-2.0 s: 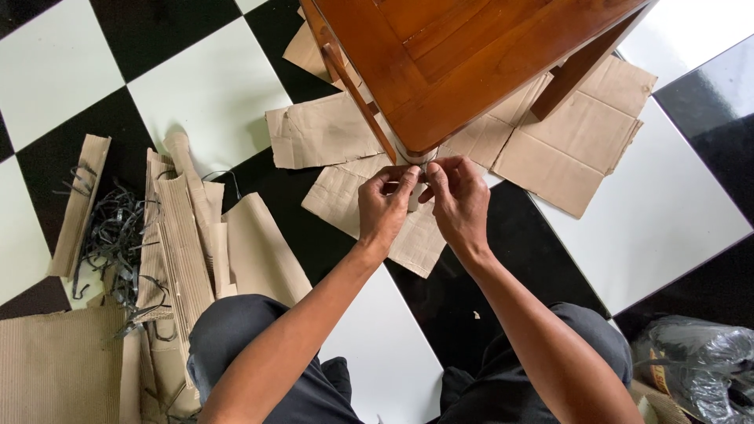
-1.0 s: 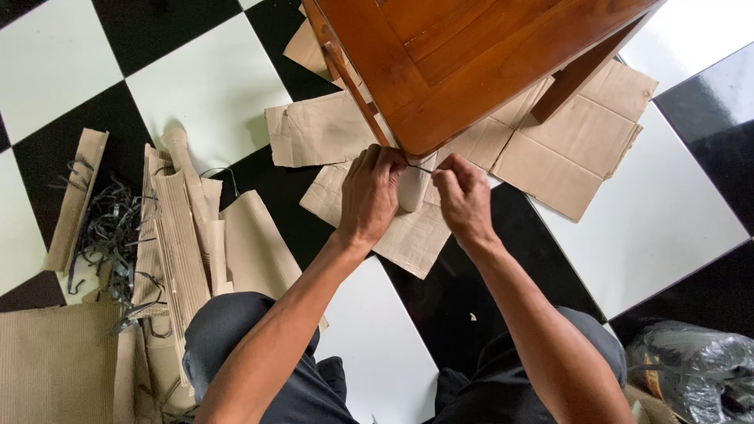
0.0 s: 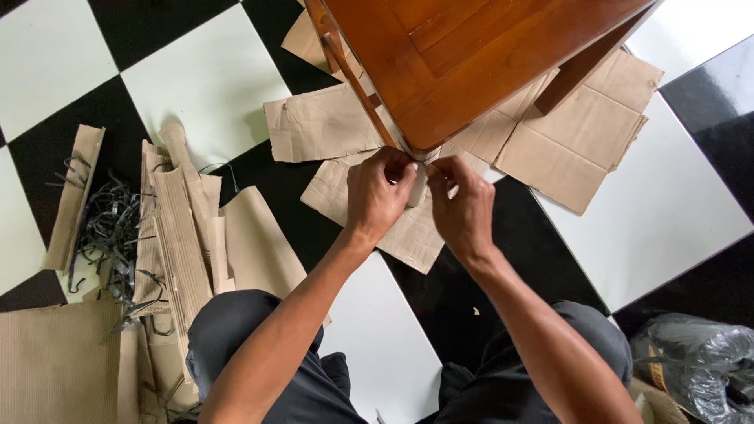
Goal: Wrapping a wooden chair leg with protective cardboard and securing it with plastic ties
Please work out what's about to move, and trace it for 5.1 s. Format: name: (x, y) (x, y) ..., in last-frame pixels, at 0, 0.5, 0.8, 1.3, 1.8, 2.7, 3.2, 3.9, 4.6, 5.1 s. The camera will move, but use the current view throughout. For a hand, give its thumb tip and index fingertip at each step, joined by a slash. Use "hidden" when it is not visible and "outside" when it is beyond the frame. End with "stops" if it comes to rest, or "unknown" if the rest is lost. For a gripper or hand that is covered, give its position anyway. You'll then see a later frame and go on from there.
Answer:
tangled bunch of dark plastic ties: (113, 214) (113, 214) (113, 214) (113, 214) (113, 214) (113, 214) (113, 214) (113, 214) (143, 243) (148, 236)
left hand: (412, 165)/(408, 166) (419, 167)/(418, 170) (429, 167)/(425, 170) (421, 167)/(411, 163) (425, 164)/(418, 163) (417, 161)/(412, 165) (352, 205)/(350, 193) (198, 275)/(184, 277) (164, 263)/(170, 275) (173, 260)/(166, 258)
right hand: (432, 169)/(430, 170) (417, 177)/(418, 175) (428, 171)/(428, 176) (433, 163)/(426, 170) (434, 159)/(428, 164) (440, 159)/(431, 165) (411, 204)/(405, 217) (325, 281)/(332, 265) (331, 276)/(337, 267) (332, 278)/(337, 270)

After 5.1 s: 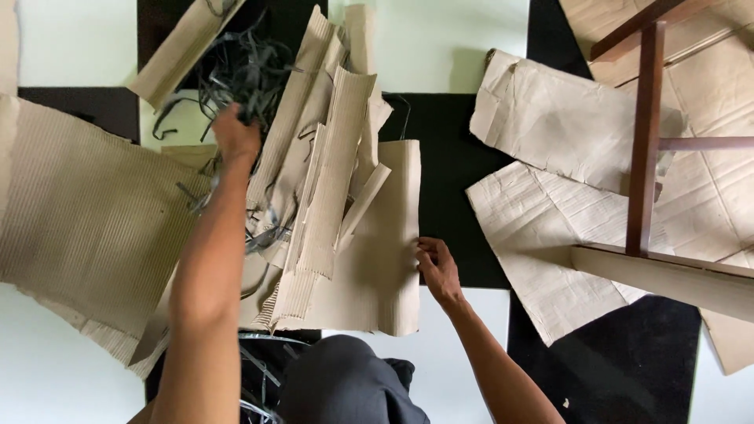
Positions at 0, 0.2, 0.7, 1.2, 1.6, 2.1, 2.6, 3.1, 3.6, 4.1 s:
tangled bunch of dark plastic ties: (245, 78) (210, 77) (245, 99) (504, 238) (482, 246) (471, 266) outside stops
dark plastic tie: hidden hidden hidden hidden hidden (528, 286) (662, 287) outside outside (729, 274)
left hand: (250, 118)/(245, 110) (194, 84)/(180, 76) (212, 132)/(215, 103) (456, 200)/(475, 202) (450, 205)/(472, 209) (451, 232)/(452, 198) (630, 289)/(609, 291) (659, 140)/(652, 136) (707, 182)/(736, 159) (620, 263)/(589, 248)
right hand: (417, 251)/(421, 241) (430, 259)/(433, 251) (495, 313)/(491, 292) (517, 276)/(526, 257) (505, 257)/(511, 248) (549, 293)/(548, 256) (679, 325)/(666, 285) outside (748, 233)/outside (706, 304)/(698, 291)

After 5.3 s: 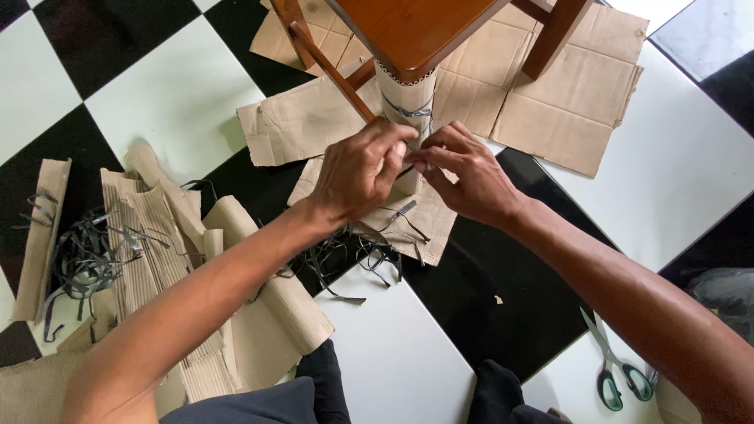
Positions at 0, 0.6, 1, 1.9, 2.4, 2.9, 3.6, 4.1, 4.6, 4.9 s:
dark plastic tie: (408, 168) (419, 150) (411, 152) (408, 140) (406, 140) (407, 138) (411, 139) (421, 147) stops
left hand: (399, 143)/(412, 139) (416, 148)/(413, 153) (393, 150)/(391, 153) (372, 135)/(370, 143) (368, 133)/(368, 138) (365, 127)/(366, 132) (405, 145)/(395, 146) (411, 142)/(411, 146) (418, 147)/(418, 151) (418, 150)/(412, 149)
right hand: (420, 163)/(415, 163) (425, 156)/(428, 158) (436, 156)/(441, 157) (454, 160)/(457, 166) (460, 159)/(467, 163) (463, 152)/(466, 159) (423, 147)/(424, 134) (422, 160)/(416, 161) (418, 159)/(415, 164) (420, 146)/(417, 151)

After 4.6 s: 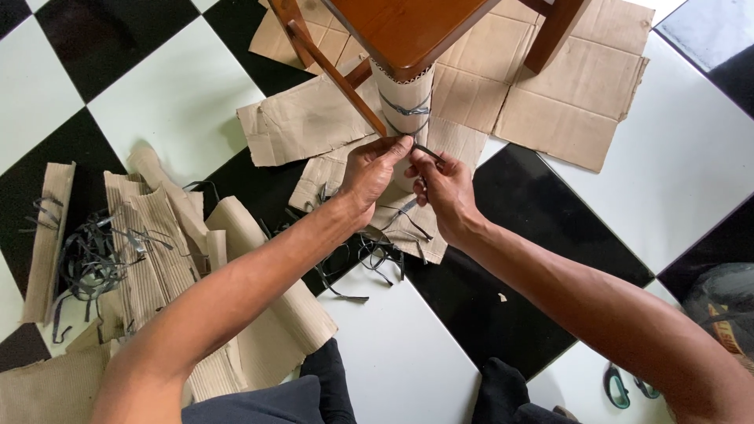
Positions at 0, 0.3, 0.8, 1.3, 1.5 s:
left hand: (415, 140)/(415, 145) (415, 144)/(410, 143) (409, 141)/(397, 137) (410, 146)/(405, 143) (400, 133)/(391, 132)
right hand: (416, 153)/(413, 158) (418, 139)/(415, 144) (419, 139)/(415, 139) (424, 139)/(416, 147) (428, 136)/(420, 144)

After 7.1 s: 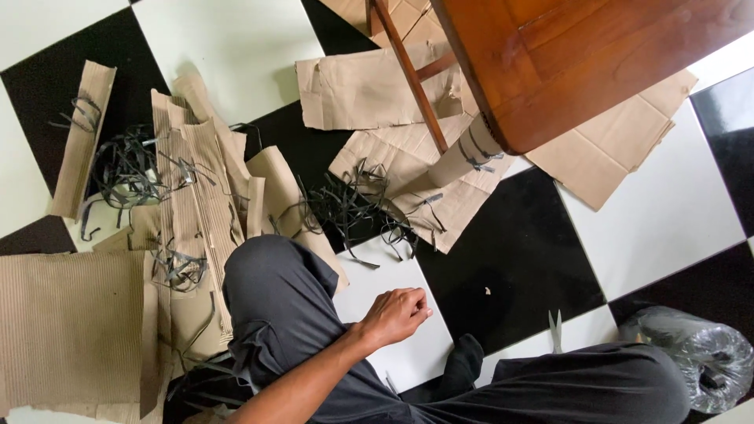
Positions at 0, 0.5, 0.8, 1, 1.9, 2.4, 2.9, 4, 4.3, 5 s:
dark plastic tie: hidden hidden hidden hidden (438, 209) (502, 155) (436, 127) (455, 184) (461, 183) (462, 180)
left hand: (426, 312)/(418, 313) (425, 309)/(419, 307) (424, 294)/(418, 294) (423, 291)/(415, 291) (432, 200)/(429, 197) (438, 138)/(433, 138) (431, 115)/(437, 115) (453, 200)/(454, 200) (452, 178)/(451, 175) (459, 182)/(452, 181)

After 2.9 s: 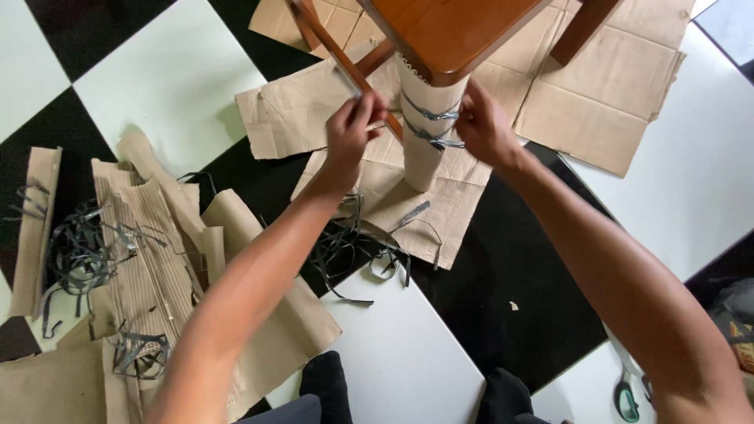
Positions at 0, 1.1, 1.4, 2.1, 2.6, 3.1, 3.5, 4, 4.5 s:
dark plastic tie: (383, 108) (418, 164) (427, 163) (427, 158) (437, 148) (433, 146) (428, 142) (428, 145) (438, 148)
left hand: (369, 94)/(381, 95) (424, 184)/(424, 184) (416, 160)/(417, 158) (427, 162)/(419, 164) (435, 146)/(434, 151) (404, 139)/(403, 142) (381, 135)/(379, 139) (412, 152)/(405, 151) (431, 152)/(420, 160)
right hand: (455, 121)/(448, 103) (424, 173)/(414, 167) (437, 173)/(431, 171) (440, 164)/(434, 165) (446, 156)/(441, 158) (457, 143)/(461, 151) (457, 145)/(463, 151) (441, 153)/(447, 142) (452, 152)/(453, 156)

